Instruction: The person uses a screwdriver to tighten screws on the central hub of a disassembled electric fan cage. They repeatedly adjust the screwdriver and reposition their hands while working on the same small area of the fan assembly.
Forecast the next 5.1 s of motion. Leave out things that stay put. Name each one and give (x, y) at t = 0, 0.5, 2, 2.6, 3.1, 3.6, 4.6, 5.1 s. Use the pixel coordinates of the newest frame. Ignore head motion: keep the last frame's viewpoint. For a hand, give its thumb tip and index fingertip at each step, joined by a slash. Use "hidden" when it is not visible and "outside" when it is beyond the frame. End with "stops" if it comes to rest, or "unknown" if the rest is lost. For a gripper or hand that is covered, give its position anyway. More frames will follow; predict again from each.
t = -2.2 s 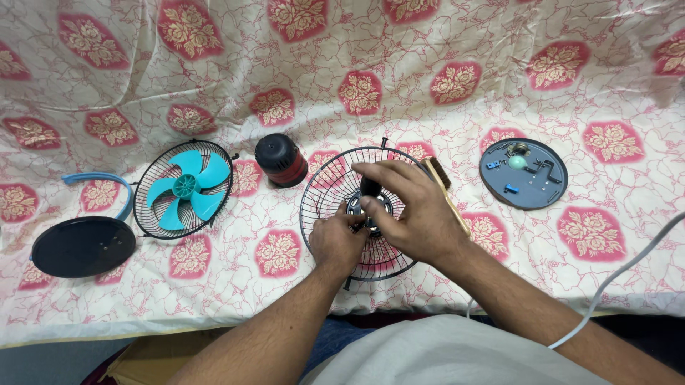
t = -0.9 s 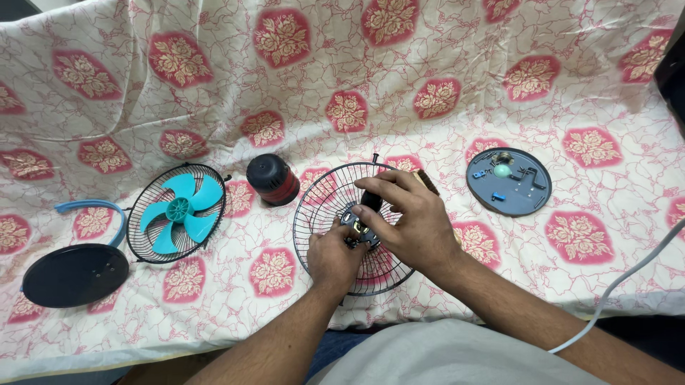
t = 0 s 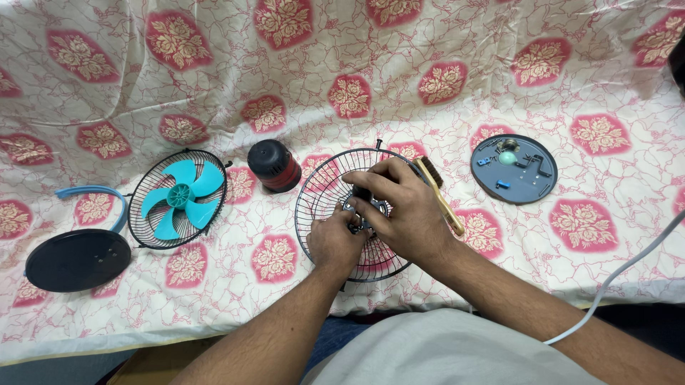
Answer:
black-handled screwdriver: (362, 195) (362, 190) (359, 197) (357, 201) (363, 202) (364, 198) (355, 211) (368, 208)
left hand: (370, 237)/(357, 229) (368, 231)/(358, 225) (367, 231)/(359, 235) (367, 238)/(357, 225) (366, 238)/(356, 227) (367, 239)/(356, 229) (360, 227)/(350, 226) (366, 241)/(353, 235)
right hand: (355, 204)/(348, 179) (357, 201)/(351, 166) (354, 203)/(348, 179) (349, 206)/(343, 186) (359, 209)/(351, 181) (361, 207)/(354, 172) (351, 221)/(344, 194) (359, 213)/(358, 181)

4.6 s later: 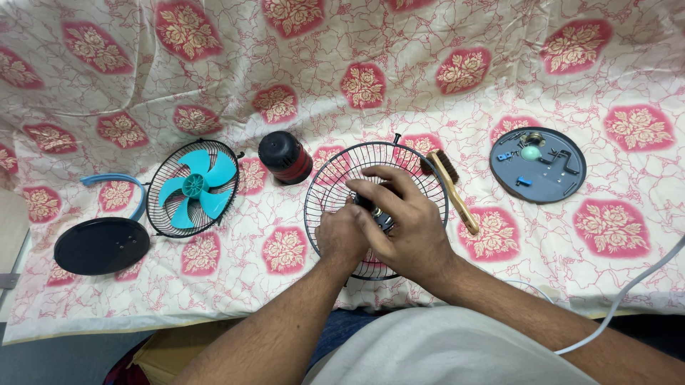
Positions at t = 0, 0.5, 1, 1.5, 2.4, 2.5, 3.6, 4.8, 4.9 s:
black-handled screwdriver: (365, 202) (378, 199) (391, 181) (486, 262) (469, 290) (470, 289) (480, 295) (478, 248) (482, 246)
small metal screw: hidden hidden hidden hidden hidden hidden hidden (419, 201) (429, 191)
left hand: (371, 218)/(361, 216) (376, 232)/(363, 226) (376, 230)/(362, 221) (366, 229)/(362, 225) (348, 213)/(333, 207) (317, 214)/(300, 220) (322, 214)/(298, 201) (413, 192)/(415, 184) (423, 190)/(426, 185)
right hand: (360, 212)/(354, 185) (369, 204)/(369, 171) (398, 177)/(388, 153) (431, 202)/(455, 201) (427, 235)/(419, 244) (429, 235)/(421, 245) (432, 231)/(425, 242) (427, 205)/(431, 200) (432, 200)/(436, 197)

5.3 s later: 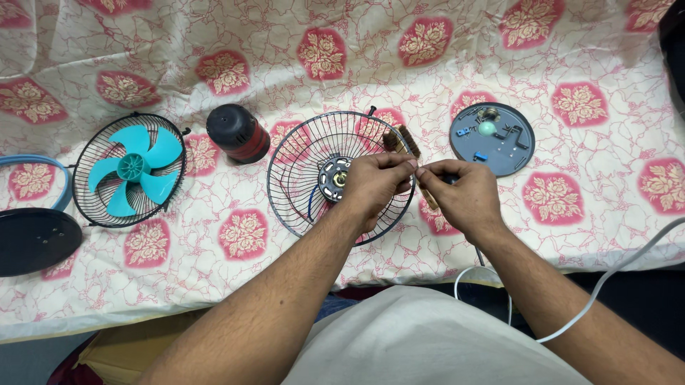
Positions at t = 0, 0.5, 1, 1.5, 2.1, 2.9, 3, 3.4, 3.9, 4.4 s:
black-handled screwdriver: (467, 222) (478, 209) (393, 116) (373, 131) (368, 131) (342, 130) (341, 130) (345, 129) stops
small metal screw: (415, 173) (340, 159) hidden hidden hidden hidden hidden hidden hidden hidden
left hand: (411, 165)/(414, 162) (338, 158)/(335, 153) (353, 187)/(341, 160) stops
right hand: (423, 174)/(426, 176) (468, 143)/(471, 154) (401, 91)/(412, 76) (371, 110)/(384, 93) (361, 112)/(372, 93) (336, 120)/(323, 87) (327, 124)/(323, 96) (344, 109)/(329, 85) (331, 120)/(334, 94) (342, 111)/(340, 86)

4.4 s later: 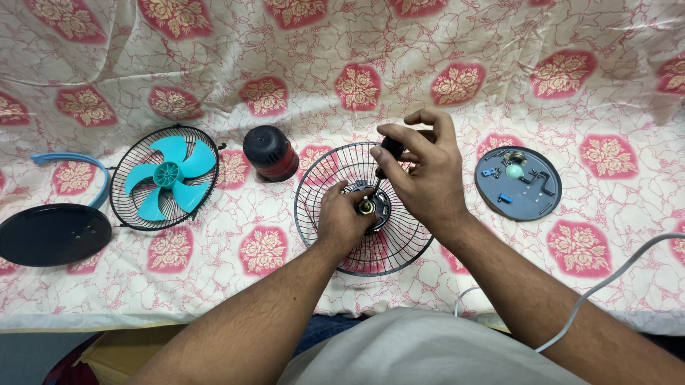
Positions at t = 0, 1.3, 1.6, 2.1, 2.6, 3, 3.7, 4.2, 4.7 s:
right hand: (380, 148)/(381, 126) (377, 154)/(380, 130) (373, 159)/(378, 141) (365, 167)/(370, 147) (369, 164)/(371, 143) (371, 161)/(375, 145) (381, 155)/(380, 132) (370, 158)/(368, 138) (361, 167)/(363, 150)

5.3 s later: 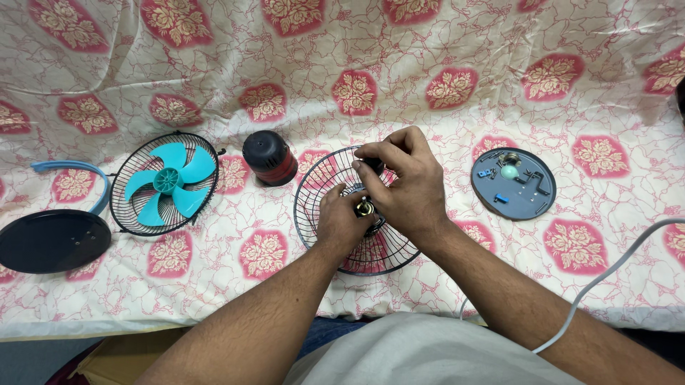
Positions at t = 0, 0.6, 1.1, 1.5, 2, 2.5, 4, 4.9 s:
black-handled screwdriver: (372, 169) (365, 162) (378, 158) (378, 159) (377, 163) (380, 160) (375, 161) (455, 163)
left hand: (378, 221)/(368, 193) (378, 219)/(367, 193) (378, 220)/(369, 190) (379, 219)/(369, 191) (377, 217)/(369, 191) (379, 218)/(369, 190) (377, 217)/(369, 190) (371, 204)/(355, 182)
right hand: (361, 165)/(363, 153) (368, 163)/(358, 139) (378, 155)/(373, 126) (377, 157)/(369, 127) (376, 162)/(367, 138) (374, 155)/(373, 133) (367, 160)/(369, 132) (453, 127)/(462, 113)

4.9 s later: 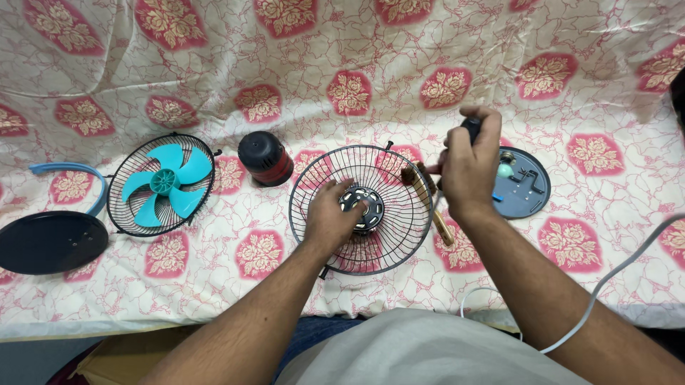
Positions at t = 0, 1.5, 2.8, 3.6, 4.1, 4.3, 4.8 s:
black-handled screwdriver: (453, 163) (466, 260) (445, 261) (446, 263) (460, 261) (489, 201) (404, 171)
left hand: (368, 204)/(352, 181) (314, 198)/(285, 182) (366, 213)/(364, 198) (369, 214)/(363, 203) (376, 208)/(370, 196) stops
right hand: (450, 125)/(459, 111) (432, 220)/(434, 226) (415, 218)/(413, 215) (422, 218)/(421, 220) (429, 218)/(439, 223) (484, 162)/(493, 154) (408, 159)/(426, 138)

